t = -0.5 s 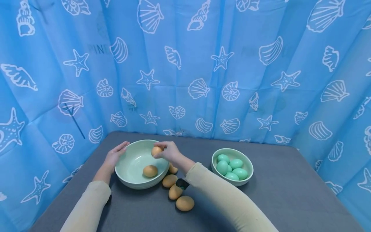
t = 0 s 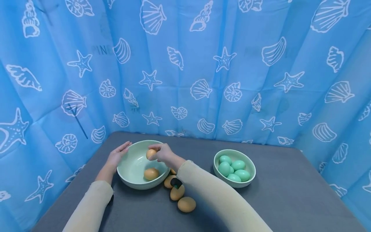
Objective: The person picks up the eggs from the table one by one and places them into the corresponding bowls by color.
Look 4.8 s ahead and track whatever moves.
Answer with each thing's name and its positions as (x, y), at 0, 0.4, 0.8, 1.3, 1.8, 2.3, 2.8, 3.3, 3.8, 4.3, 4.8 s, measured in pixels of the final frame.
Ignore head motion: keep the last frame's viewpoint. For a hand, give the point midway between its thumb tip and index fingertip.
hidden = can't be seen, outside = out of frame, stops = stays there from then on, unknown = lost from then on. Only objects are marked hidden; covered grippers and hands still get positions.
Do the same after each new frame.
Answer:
brown egg: (151, 154) (151, 157) (151, 160) stops
right hand: (152, 154) (151, 157) (151, 162) (151, 163) (153, 161) (160, 153) (172, 151) (178, 159) (178, 165) stops

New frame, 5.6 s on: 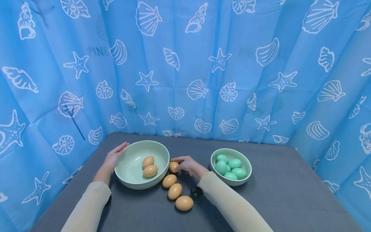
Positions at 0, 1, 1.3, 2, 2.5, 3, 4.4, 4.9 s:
brown egg: (174, 167) (176, 158) (174, 154) (164, 152) (157, 153) (153, 158) (148, 166) (148, 167)
right hand: (175, 166) (178, 157) (176, 152) (165, 151) (158, 153) (155, 159) (149, 166) (151, 163)

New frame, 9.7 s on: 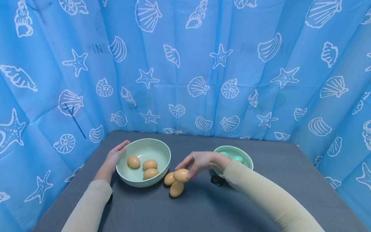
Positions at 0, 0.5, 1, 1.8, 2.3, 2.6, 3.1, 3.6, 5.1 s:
brown egg: (182, 175) (172, 168) (164, 163) (148, 161) (140, 165) (137, 170) (135, 176) (136, 176) (138, 174)
right hand: (185, 174) (175, 167) (168, 161) (151, 160) (142, 164) (140, 169) (138, 175) (142, 170) (181, 184)

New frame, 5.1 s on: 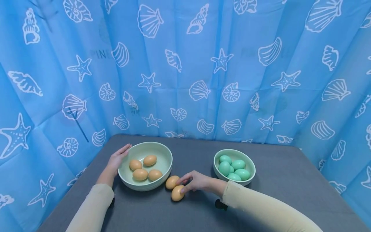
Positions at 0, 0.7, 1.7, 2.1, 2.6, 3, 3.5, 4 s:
brown egg: (178, 193) (178, 193) (183, 172) (174, 166) (161, 165) (153, 169) (148, 176) (145, 180)
right hand: (182, 188) (181, 191) (185, 170) (177, 163) (163, 163) (155, 168) (149, 175) (148, 178)

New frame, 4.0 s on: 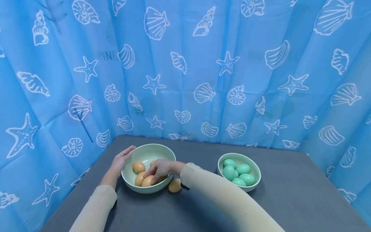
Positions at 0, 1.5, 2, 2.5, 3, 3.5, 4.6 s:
brown egg: (175, 186) (175, 186) (176, 186) (176, 186) (180, 184) (177, 172) (160, 169)
right hand: (151, 181) (182, 178) (178, 184) (179, 186) (182, 183) (179, 170) (162, 167)

